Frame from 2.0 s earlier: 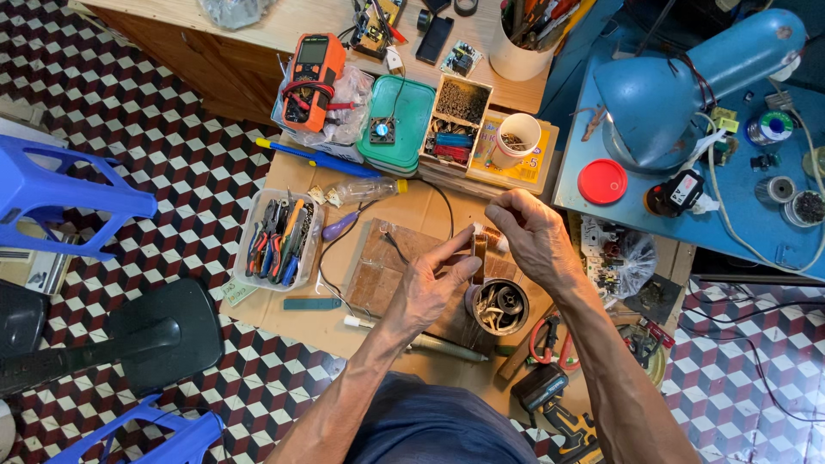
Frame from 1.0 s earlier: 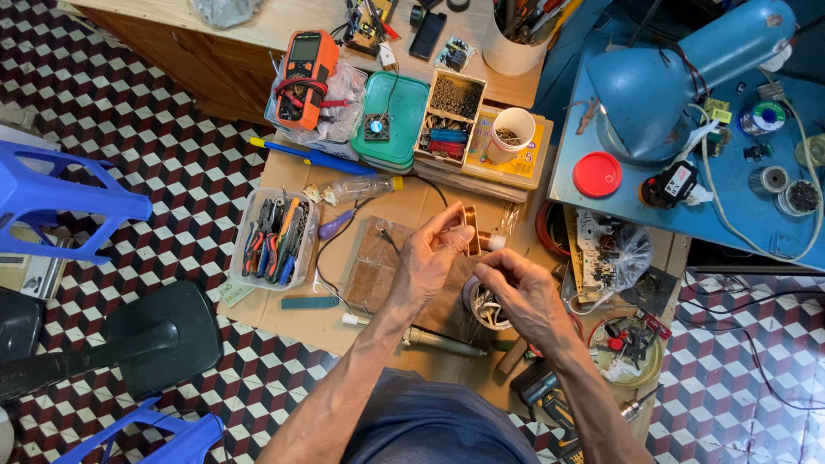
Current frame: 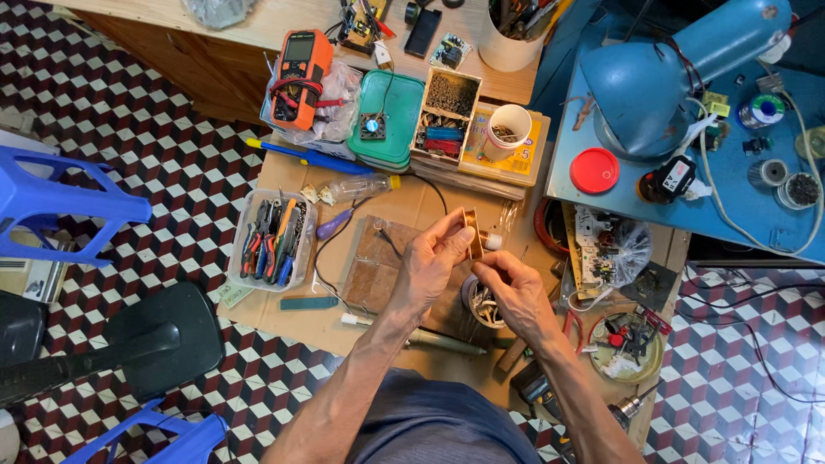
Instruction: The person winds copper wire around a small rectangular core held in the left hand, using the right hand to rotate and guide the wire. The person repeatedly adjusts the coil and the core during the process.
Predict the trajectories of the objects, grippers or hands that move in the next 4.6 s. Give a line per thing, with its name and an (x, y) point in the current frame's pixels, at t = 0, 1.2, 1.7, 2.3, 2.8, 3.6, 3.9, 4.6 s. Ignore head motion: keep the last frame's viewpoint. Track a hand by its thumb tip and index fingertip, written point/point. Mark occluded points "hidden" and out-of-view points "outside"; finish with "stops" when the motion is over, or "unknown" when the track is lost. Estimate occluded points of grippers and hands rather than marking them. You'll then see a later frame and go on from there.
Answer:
small rectangular core wound with copper wire: (472, 235) (478, 251) (474, 239) (481, 250) (488, 254) (469, 234) (470, 245) (473, 250)
left hand: (468, 235)/(463, 212) (471, 254)/(473, 226) (471, 238)/(465, 214) (475, 256)/(474, 226) (478, 256)/(482, 227) (467, 236)/(459, 209) (466, 250)/(462, 219) (468, 258)/(468, 228)
right hand: (479, 269)/(476, 271) (486, 237)/(481, 242) (476, 280)/(474, 281) (494, 218)/(497, 216) (492, 230)/(487, 236) (476, 274)/(471, 275) (488, 240)/(486, 240) (484, 214)/(487, 214)

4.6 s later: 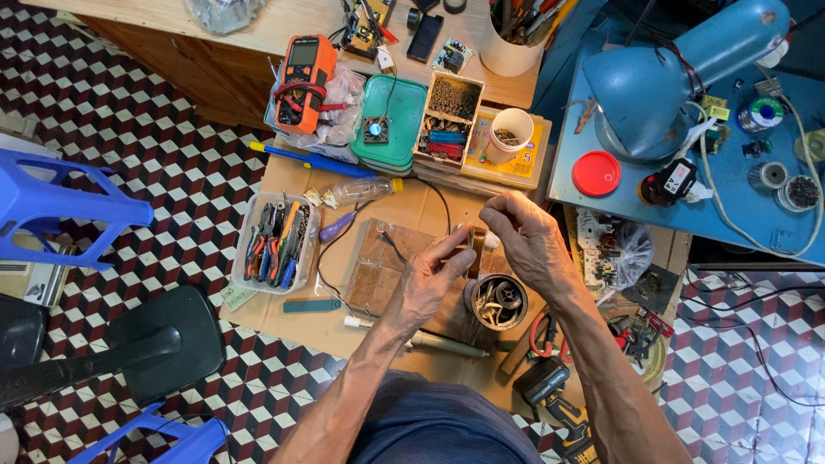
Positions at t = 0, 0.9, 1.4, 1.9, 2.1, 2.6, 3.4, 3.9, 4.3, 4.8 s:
small rectangular core wound with copper wire: (474, 250) (482, 257) (467, 244) (452, 235) (446, 219) (472, 234) (483, 225) (480, 215) (478, 205) (470, 200)
left hand: (469, 258)/(469, 228) (469, 274)/(478, 234) (446, 252)/(456, 226) (467, 240)/(448, 219) (457, 224)/(449, 213) (468, 213)/(479, 225) (480, 225)/(488, 218) (480, 226)/(477, 205) (481, 221)/(470, 192) (475, 218)/(462, 189)
right hand: (486, 214)/(488, 214) (497, 231)/(492, 238) (493, 236)/(485, 235) (487, 239)/(480, 238) (479, 235)/(473, 233) (485, 225)/(479, 227) (499, 220)/(491, 221) (503, 229)/(497, 233) (504, 231)/(497, 237) (502, 240)/(497, 248)

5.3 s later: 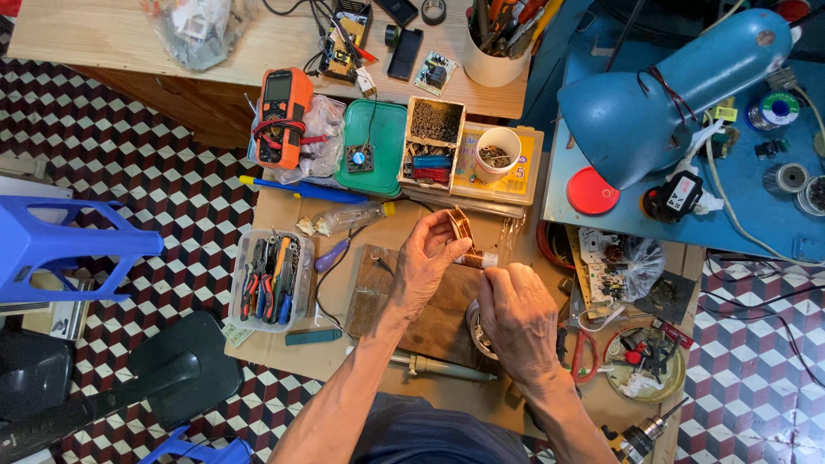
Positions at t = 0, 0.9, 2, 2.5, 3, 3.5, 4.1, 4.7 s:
small rectangular core wound with copper wire: (460, 228) (472, 246) (469, 243) (481, 282) (479, 273) (481, 276) (478, 274) (473, 256)
left hand: (467, 244)/(453, 214) (468, 248)/(468, 236) (457, 238)/(466, 236) (477, 295)/(475, 257) (477, 290)/(476, 255) (476, 298)/(479, 260) (475, 292)/(473, 256) (464, 257)/(463, 236)
right hand: (484, 279)/(490, 278) (489, 280)/(497, 280) (491, 276)/(488, 278) (492, 232)/(494, 233) (496, 240)/(501, 239) (501, 230)/(507, 230) (496, 239)/(504, 239) (490, 298)/(495, 298)

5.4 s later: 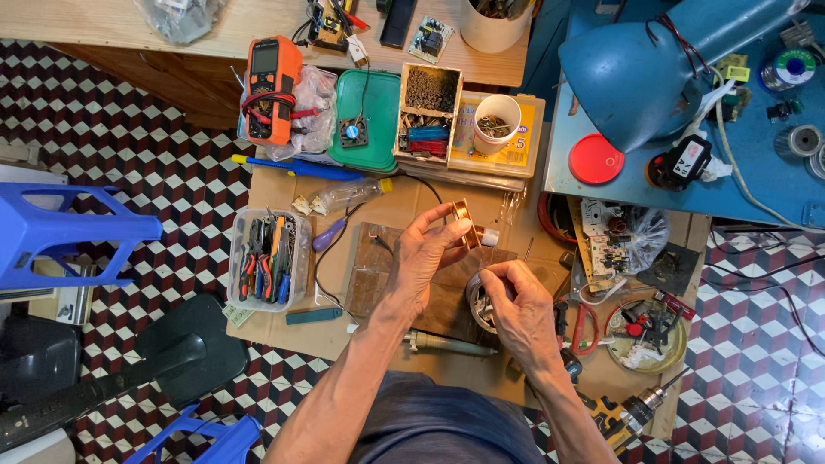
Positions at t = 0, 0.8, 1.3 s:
small rectangular core wound with copper wire: (465, 224) (482, 224) (485, 228)
left hand: (462, 226)/(453, 208) (470, 226)/(478, 201) (481, 244)/(480, 207)
right hand: (484, 276)/(487, 279) (499, 189)/(499, 188) (502, 183)/(510, 178)

